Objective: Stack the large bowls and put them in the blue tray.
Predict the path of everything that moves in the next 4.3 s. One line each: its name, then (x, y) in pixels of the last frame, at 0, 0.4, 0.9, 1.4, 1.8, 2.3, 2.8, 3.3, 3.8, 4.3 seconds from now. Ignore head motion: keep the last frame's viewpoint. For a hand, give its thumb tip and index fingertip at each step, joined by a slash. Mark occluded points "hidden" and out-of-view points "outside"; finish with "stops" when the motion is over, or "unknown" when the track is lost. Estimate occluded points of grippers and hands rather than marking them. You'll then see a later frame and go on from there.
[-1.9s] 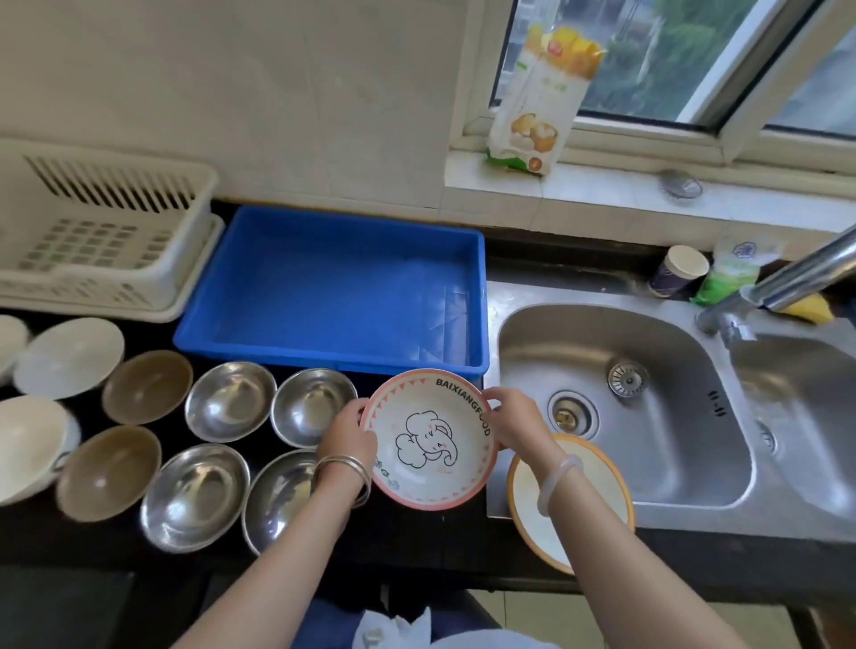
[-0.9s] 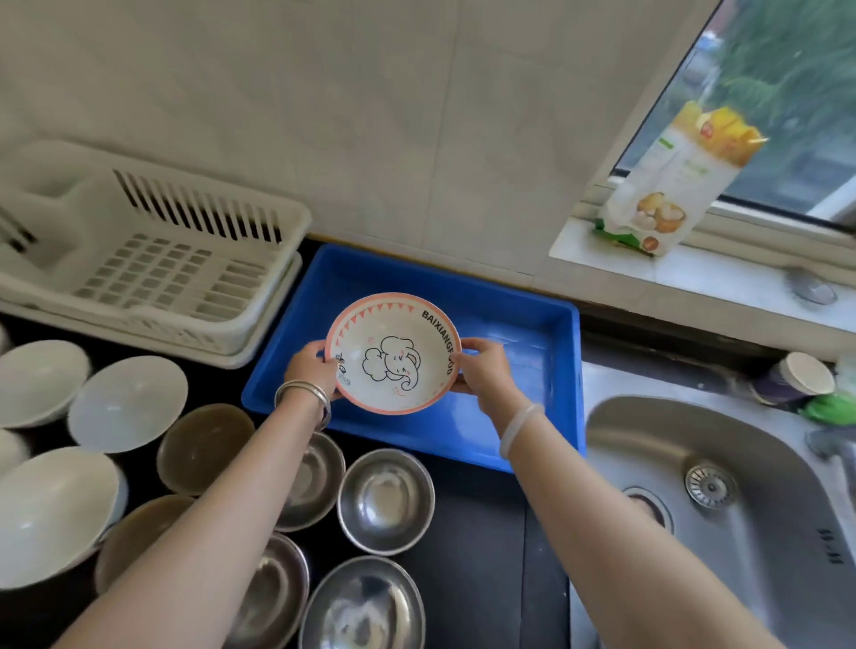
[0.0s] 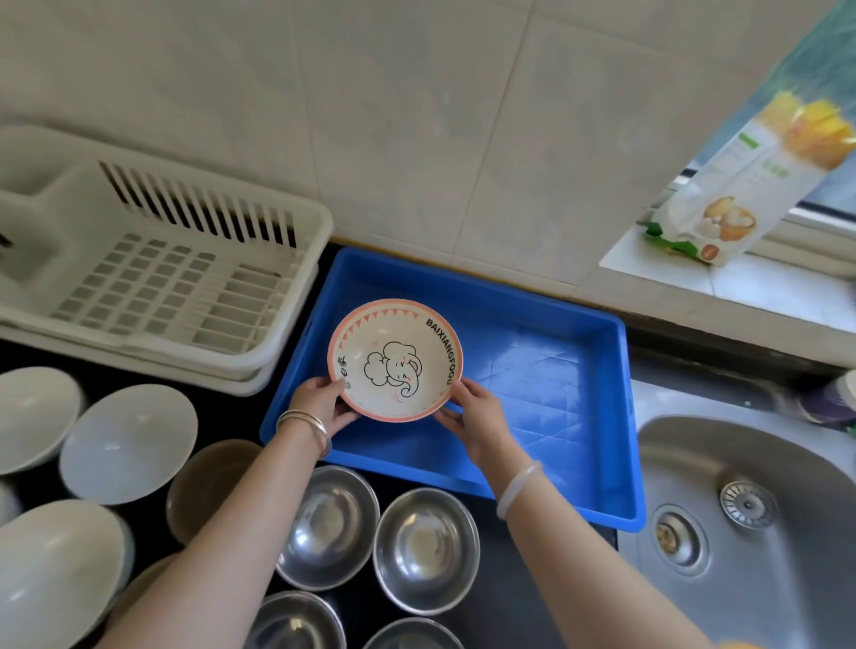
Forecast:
pink-rimmed elephant bowl: (396, 360) (388, 325) (389, 325) (393, 370) stops
orange-rimmed large bowl: outside outside outside outside outside outside (589, 520) (437, 361) (393, 316) (389, 315)
left hand: (346, 385)/(346, 377) (350, 356)/(349, 341) (356, 367)/(350, 353) (573, 535)/(570, 517) outside/(696, 647) outside/(688, 634) (529, 502)/(528, 497) (377, 362)/(374, 353) (343, 324)/(345, 313) (342, 325)/(339, 316)
right hand: (448, 381)/(437, 378) (436, 352)/(430, 350) (444, 355)/(431, 355) (671, 559)/(649, 545) outside outside (678, 542)/(666, 504) (503, 367)/(496, 348) (452, 318)/(442, 303) (447, 313)/(438, 303)

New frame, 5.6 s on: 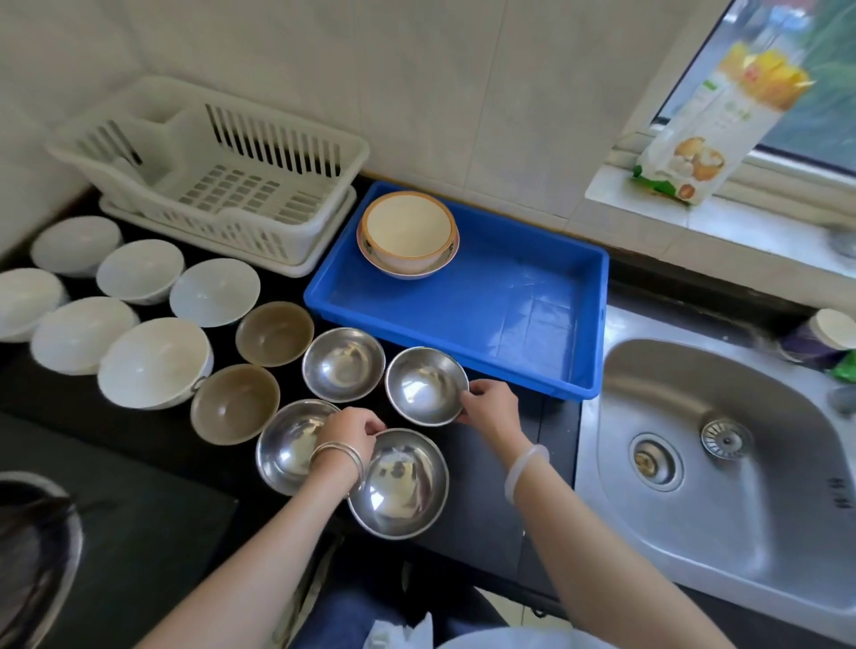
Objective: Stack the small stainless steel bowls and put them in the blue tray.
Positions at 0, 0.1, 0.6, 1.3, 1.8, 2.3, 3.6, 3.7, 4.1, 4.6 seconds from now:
small stainless steel bowl: (427, 385) (432, 386) (448, 418) (443, 431) (453, 389) (492, 290) (495, 242) stops
small stainless steel bowl: (399, 483) (404, 479) (425, 463) (424, 469) (446, 436) (486, 334) (487, 283) (487, 283) (493, 278) (493, 278)
left hand: (371, 434)/(386, 432) (382, 433)/(386, 431) (397, 421)/(400, 412) (396, 428)/(398, 415) (408, 383)/(410, 371) (454, 287)/(454, 283) (465, 260)/(465, 263) (465, 260)/(464, 263) (464, 271)/(460, 276) (373, 377)/(372, 365)
right hand: (465, 401)/(454, 400) (473, 400)/(460, 398) (491, 418)/(483, 424) (478, 427)/(488, 421) (486, 390)/(489, 388) (520, 296)/(523, 300) (518, 261)/(517, 268) (519, 262)/(517, 268) (535, 267)/(526, 269) (430, 356)/(421, 362)

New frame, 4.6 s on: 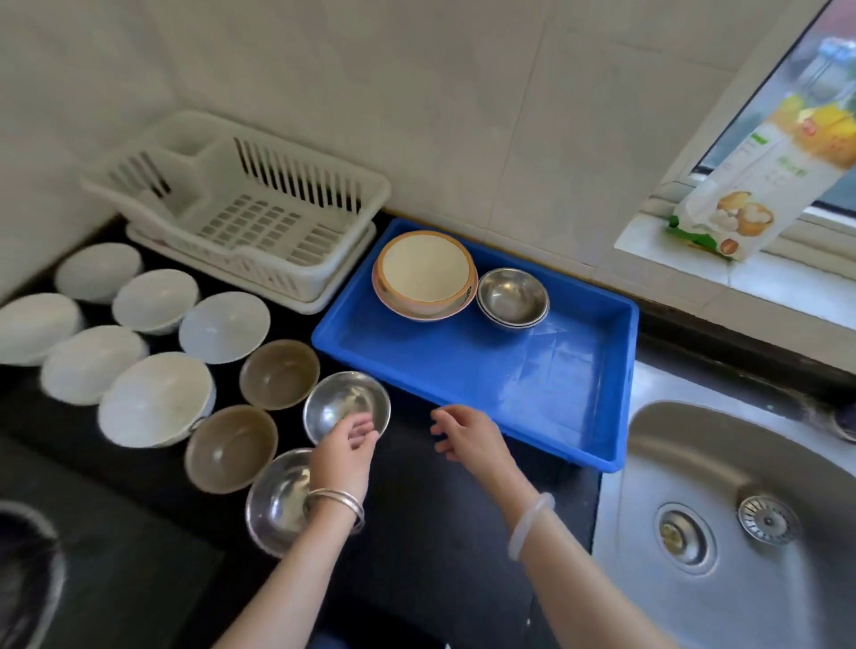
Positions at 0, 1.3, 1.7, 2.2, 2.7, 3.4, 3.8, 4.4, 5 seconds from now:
small stainless steel bowl: (346, 405) (338, 490) (339, 489) (425, 388) (522, 297) (520, 286) stops
small stainless steel bowl: (281, 502) (319, 540) (337, 539) (421, 435) (515, 330) hidden hidden hidden (511, 314)
left hand: (374, 432)/(374, 418) (287, 504)/(295, 497) (299, 505)/(298, 487) (382, 391)/(381, 380) (485, 299)/(492, 290) (492, 290)/(481, 281) (497, 303)/(483, 285) (477, 325)/(474, 310) (257, 462)/(249, 437)
right hand: (437, 413)/(427, 418) (383, 474)/(377, 485) (376, 479)/(374, 470) (464, 394)/(461, 389) (555, 308)/(550, 310) (552, 296)/(540, 305) (547, 302)/(544, 292) (541, 313)/(531, 309) (328, 394)/(335, 383)

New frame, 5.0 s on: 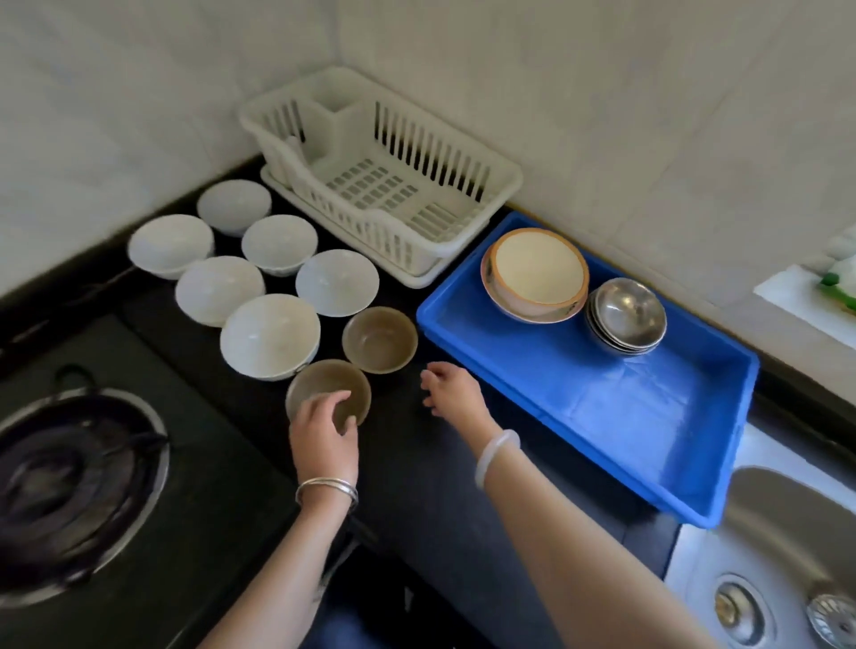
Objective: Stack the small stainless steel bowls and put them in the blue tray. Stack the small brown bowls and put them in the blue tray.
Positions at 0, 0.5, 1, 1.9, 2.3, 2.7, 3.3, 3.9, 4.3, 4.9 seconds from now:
small brown bowl: (380, 340) (384, 342) (345, 385) (356, 387) (534, 363) (667, 398) (685, 375) (690, 360) stops
small brown bowl: (329, 389) (332, 402) (328, 425) (356, 429) (519, 408) (640, 432) (655, 404) (661, 389) hidden hidden
left hand: (352, 419)/(348, 393) (306, 428)/(283, 402) (289, 406)/(296, 399) (320, 390)/(322, 377) (494, 354)/(501, 345) (629, 390)/(627, 381) (652, 382)/(664, 372) (660, 368)/(667, 358) (642, 374)/(635, 368) (373, 348)/(367, 330)
right hand: (423, 371)/(427, 361) (417, 359)/(406, 357) (382, 381)/(378, 377) (391, 385)/(385, 379) (569, 389)/(560, 377) (676, 440)/(668, 427) (687, 406)/(681, 396) (698, 390)/(696, 383) (706, 395)/(693, 392) (422, 333)/(411, 340)

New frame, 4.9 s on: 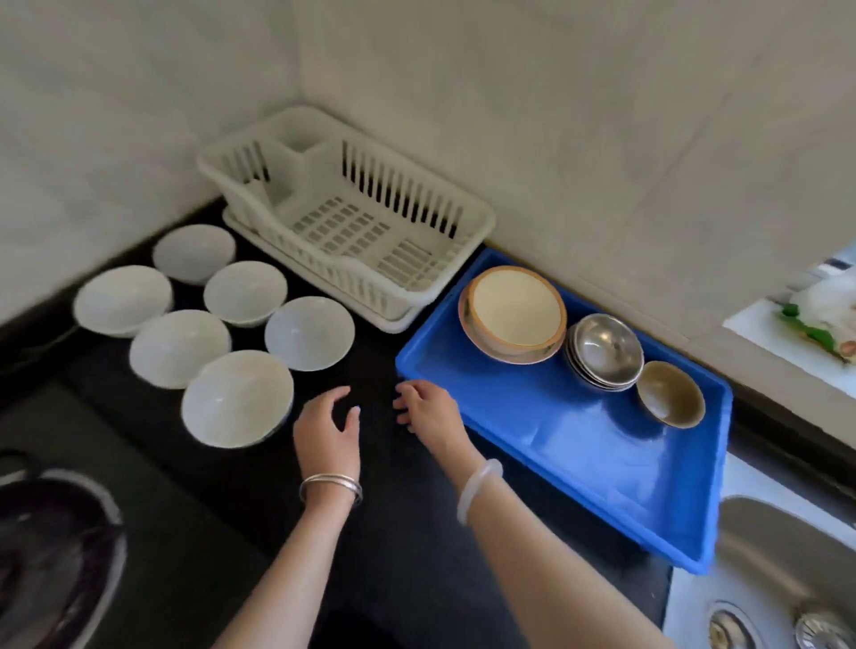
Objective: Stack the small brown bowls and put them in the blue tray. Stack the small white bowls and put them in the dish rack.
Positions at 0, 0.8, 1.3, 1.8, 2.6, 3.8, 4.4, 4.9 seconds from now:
small white bowl: (310, 333) (328, 326) (253, 392) (250, 397) (275, 272) (344, 188) stops
small white bowl: (238, 399) (248, 399) (220, 429) (254, 442) (283, 318) (349, 218) (338, 214) (338, 214)
left hand: (353, 408)/(346, 387) (204, 431)/(189, 407) (185, 425)/(186, 416) (201, 426)/(193, 412) (220, 287)/(214, 273) (314, 201)/(323, 194) (282, 177)/(286, 174) (173, 356)/(149, 336)
right hand: (404, 385)/(393, 393) (354, 349)/(343, 336) (290, 378)/(285, 384) (286, 387)/(293, 376) (311, 266)/(312, 258) (375, 188)/(369, 195) (349, 162)/(341, 175) (276, 298)/(297, 291)

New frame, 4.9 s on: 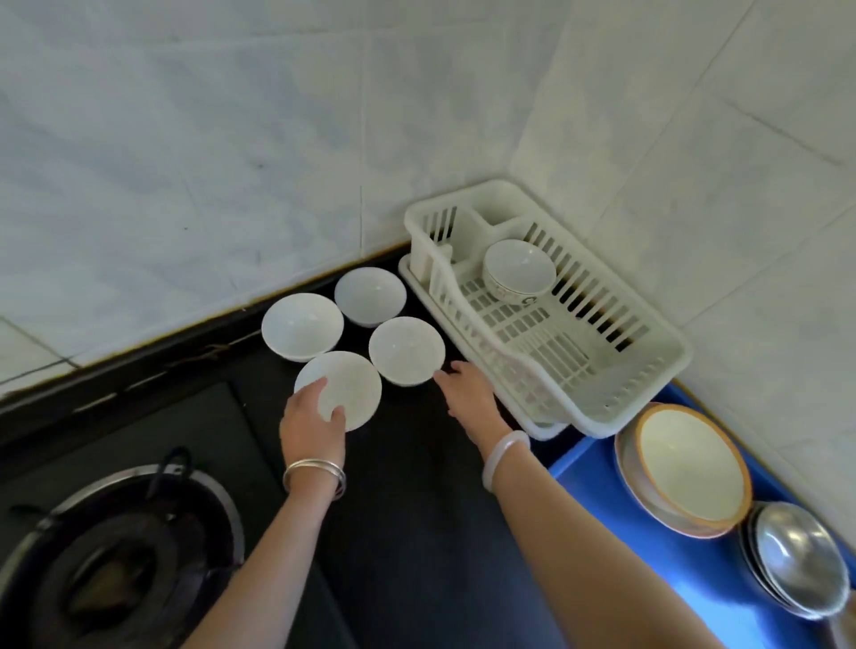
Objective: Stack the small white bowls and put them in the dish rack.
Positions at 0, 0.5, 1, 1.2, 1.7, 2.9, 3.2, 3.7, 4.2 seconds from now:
small white bowl: (407, 351) (409, 354) (352, 358) (341, 377) (342, 388) (592, 314) (592, 330) (589, 335) (583, 333)
small white bowl: (341, 388) (340, 391) (333, 407) (333, 422) (345, 428) (584, 350) (586, 364) (583, 368) (570, 364)
left hand: (336, 406)/(321, 377) (304, 413)/(294, 389) (298, 407)/(294, 391) (287, 396)/(298, 391) (306, 407)/(297, 387) (556, 316)/(558, 300) (556, 339)/(561, 324) (555, 339)/(561, 328) (533, 301)/(542, 299)
right hand: (436, 369)/(450, 361) (436, 376)/(430, 371) (390, 376)/(384, 375) (379, 386)/(375, 388) (374, 392)/(382, 382) (621, 297)/(615, 310) (619, 311)/(614, 327) (618, 320)/(619, 330) (598, 300)/(581, 306)

